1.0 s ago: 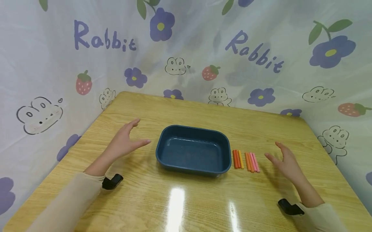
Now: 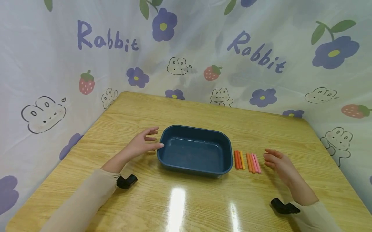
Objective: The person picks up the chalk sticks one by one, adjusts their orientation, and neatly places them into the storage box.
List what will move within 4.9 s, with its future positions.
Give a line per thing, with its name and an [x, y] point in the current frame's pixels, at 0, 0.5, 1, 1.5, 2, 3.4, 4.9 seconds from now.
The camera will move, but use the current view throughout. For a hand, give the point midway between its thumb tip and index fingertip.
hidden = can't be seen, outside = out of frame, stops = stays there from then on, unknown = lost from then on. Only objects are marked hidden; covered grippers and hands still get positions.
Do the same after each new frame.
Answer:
pink chalk stick: [257, 164] [257, 164] [256, 162] [260, 157] [258, 151] [238, 132] [207, 127]
right hand: [261, 152] [252, 162] [252, 161] [255, 156] [255, 150] [234, 132] [201, 126]

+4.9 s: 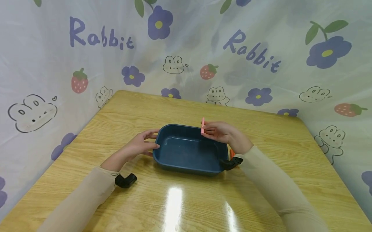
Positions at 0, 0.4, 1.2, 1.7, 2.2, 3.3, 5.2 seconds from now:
pink chalk stick: [203, 126] [193, 127] [175, 132] [169, 137] [168, 141] [171, 146] [171, 146]
right hand: [197, 125] [186, 126] [167, 133] [162, 138] [161, 143] [162, 145] [201, 135]

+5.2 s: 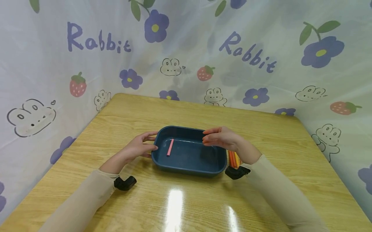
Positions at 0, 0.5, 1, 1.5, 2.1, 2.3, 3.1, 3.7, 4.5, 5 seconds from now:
pink chalk stick: [242, 155] [242, 155] [242, 155] [242, 155] [242, 155] [243, 157] [245, 156] [242, 145] [230, 134] [222, 127]
right hand: [199, 136] [213, 142] [227, 150] [239, 154] [242, 156] [241, 157] [242, 156] [243, 145] [230, 132] [220, 126]

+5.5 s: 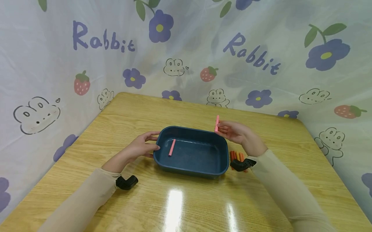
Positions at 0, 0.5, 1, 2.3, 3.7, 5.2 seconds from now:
pink chalk stick: [217, 124] [202, 125] [190, 127] [177, 144] [174, 147] [174, 147]
right hand: [212, 123] [197, 124] [184, 127] [170, 146] [170, 141] [222, 135]

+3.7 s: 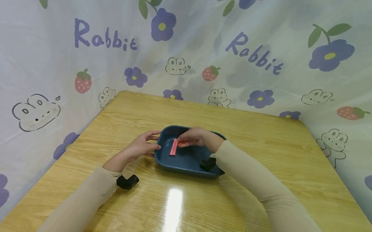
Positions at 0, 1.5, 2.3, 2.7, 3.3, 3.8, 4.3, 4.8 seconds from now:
orange chalk stick: hidden [247, 162] [247, 162] [246, 162] [247, 161] [245, 150] [240, 143] [229, 133]
right hand: [171, 141] [224, 135] [242, 153] [241, 160] [241, 159] [239, 147] [235, 141] [225, 131]

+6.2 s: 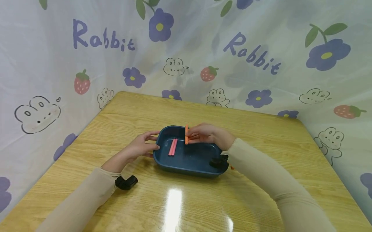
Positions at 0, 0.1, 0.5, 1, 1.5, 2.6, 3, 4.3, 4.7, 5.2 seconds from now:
orange chalk stick: [187, 135] [185, 137] [181, 143] [179, 146] stops
right hand: [179, 134] [178, 137] [174, 142] [171, 147] [171, 148] [188, 136] [204, 138] [236, 153] [235, 157] [234, 159]

